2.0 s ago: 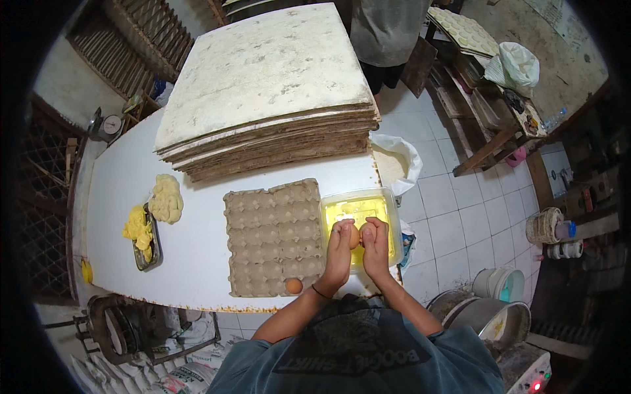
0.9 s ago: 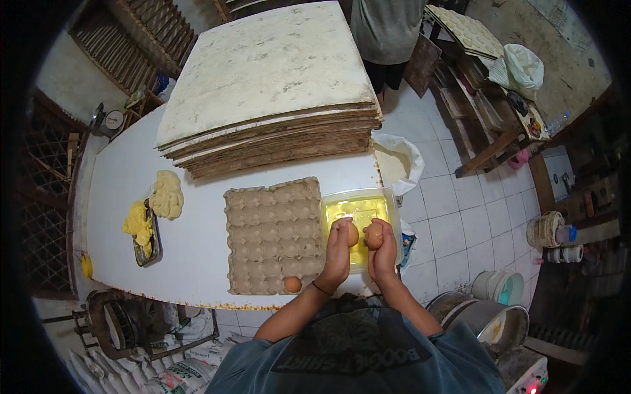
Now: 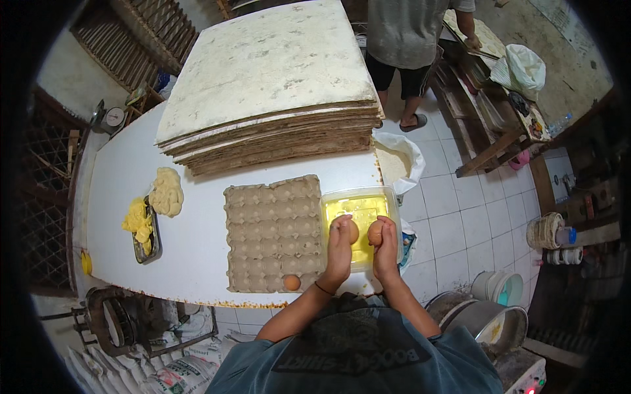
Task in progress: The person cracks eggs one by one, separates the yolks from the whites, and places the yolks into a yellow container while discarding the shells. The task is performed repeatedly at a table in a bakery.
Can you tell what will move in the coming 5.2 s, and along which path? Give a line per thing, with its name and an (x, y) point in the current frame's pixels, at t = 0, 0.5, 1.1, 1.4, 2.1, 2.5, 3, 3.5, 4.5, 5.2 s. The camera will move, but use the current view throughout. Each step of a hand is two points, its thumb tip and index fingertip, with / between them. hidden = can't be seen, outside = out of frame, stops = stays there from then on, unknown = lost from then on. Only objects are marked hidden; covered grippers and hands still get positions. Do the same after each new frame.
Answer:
brown egg: (376, 232) (385, 231) (366, 238) (362, 241) (362, 241) (362, 240) (366, 233) (369, 229) (390, 225) (381, 227)
brown egg: (351, 231) (321, 241) (309, 263) (306, 262) (306, 262) (306, 262) (306, 262) hidden hidden hidden
eggshell half: hidden hidden hidden hidden hidden hidden hidden (352, 223) (343, 233) (361, 238)
left hand: (344, 223)/(351, 218) (327, 240)/(324, 230) (316, 266)/(309, 255) (352, 251)/(347, 234) (361, 248)/(362, 227) (357, 246)/(358, 228) (360, 238)/(359, 220) (354, 228)/(354, 209) (348, 243)/(348, 225) (363, 254)/(362, 225)
right hand: (387, 224)/(378, 218) (387, 231)/(386, 218) (368, 245)/(365, 229) (364, 250)/(362, 227) (369, 248)/(365, 229) (370, 245)/(364, 227) (372, 240)/(369, 222) (375, 238)/(373, 218) (398, 236)/(397, 211) (387, 238)/(386, 215)

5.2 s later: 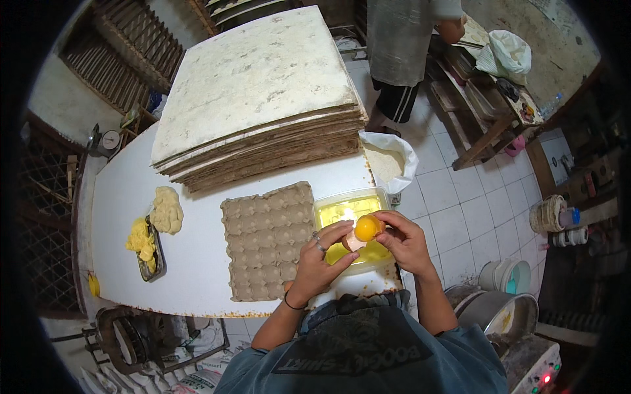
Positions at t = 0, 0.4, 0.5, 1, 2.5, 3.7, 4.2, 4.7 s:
brown egg: (371, 228) (368, 226) (369, 225) (381, 219) (361, 231) (365, 229) (369, 221) (363, 220)
eggshell half: (352, 240) (352, 241) (352, 241) (339, 246) (335, 249) (347, 241) (344, 244) (333, 250)
left hand: (356, 255)/(351, 227) (355, 255)/(350, 228) (354, 256)/(348, 229) (344, 262)/(334, 235) (338, 263)/(334, 231) (348, 255)/(344, 229) (348, 258)/(339, 232) (335, 267)/(327, 234)
right hand: (378, 238)/(375, 215) (377, 237)/(373, 217) (378, 236)/(373, 217) (391, 239)/(375, 224) (369, 243)/(363, 218) (373, 238)/(367, 217) (375, 240)/(367, 222) (370, 233)/(366, 212)

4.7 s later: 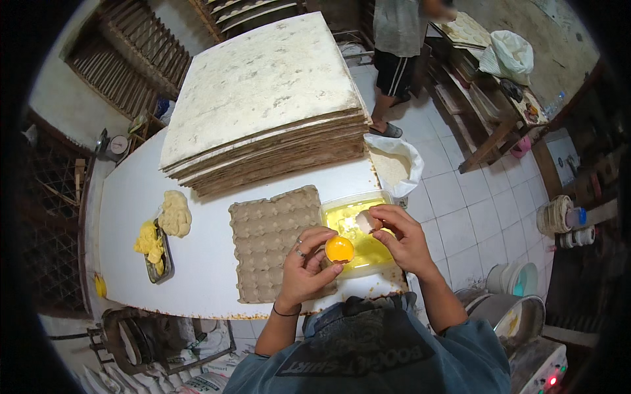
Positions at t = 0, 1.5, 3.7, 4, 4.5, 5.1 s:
brown egg: (369, 221) (376, 222) (535, 334) (489, 306) hidden hidden
eggshell half: (339, 250) (346, 245) (405, 260) hidden hidden hidden
left hand: (341, 267)/(333, 234) (347, 257)/(343, 235) (414, 260)/(405, 254) (433, 300)/(430, 291) (406, 322)/(406, 309) (428, 358)/(433, 348)
right hand: (376, 233)/(372, 213) (385, 235)/(384, 207) (534, 334)/(538, 329) (490, 310)/(493, 301) (376, 260)/(370, 244) outside/(190, 383)

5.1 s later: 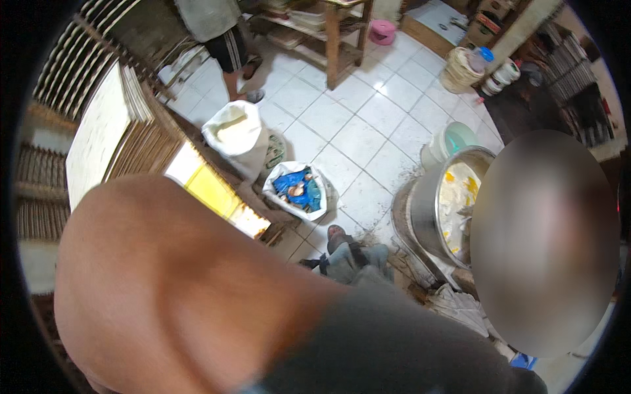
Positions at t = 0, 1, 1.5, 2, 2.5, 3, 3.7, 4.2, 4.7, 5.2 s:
brown egg: (185, 258) (185, 258) (185, 258) (185, 258) (189, 254) (191, 232) (196, 193) (190, 201) (199, 196) (206, 201)
brown egg: (189, 279) (189, 279) (189, 279) (189, 279) (188, 277) (194, 276) (185, 223) (193, 215) stops
left hand: (287, 286)/(293, 272) (183, 384)/(185, 378) (126, 372)/(128, 362) (128, 375)/(135, 369) (192, 284)/(183, 276) (198, 282)/(192, 273) (175, 215)/(181, 214) (180, 210)/(188, 207) stops
right hand: outside/(137, 381) (179, 259)/(179, 256) (174, 261)/(175, 257) (178, 270)/(171, 262) (195, 256)/(189, 252) (196, 257)/(190, 255) (196, 183)/(192, 182) (192, 187)/(193, 180) (197, 182)/(195, 183) (207, 184)/(200, 191)

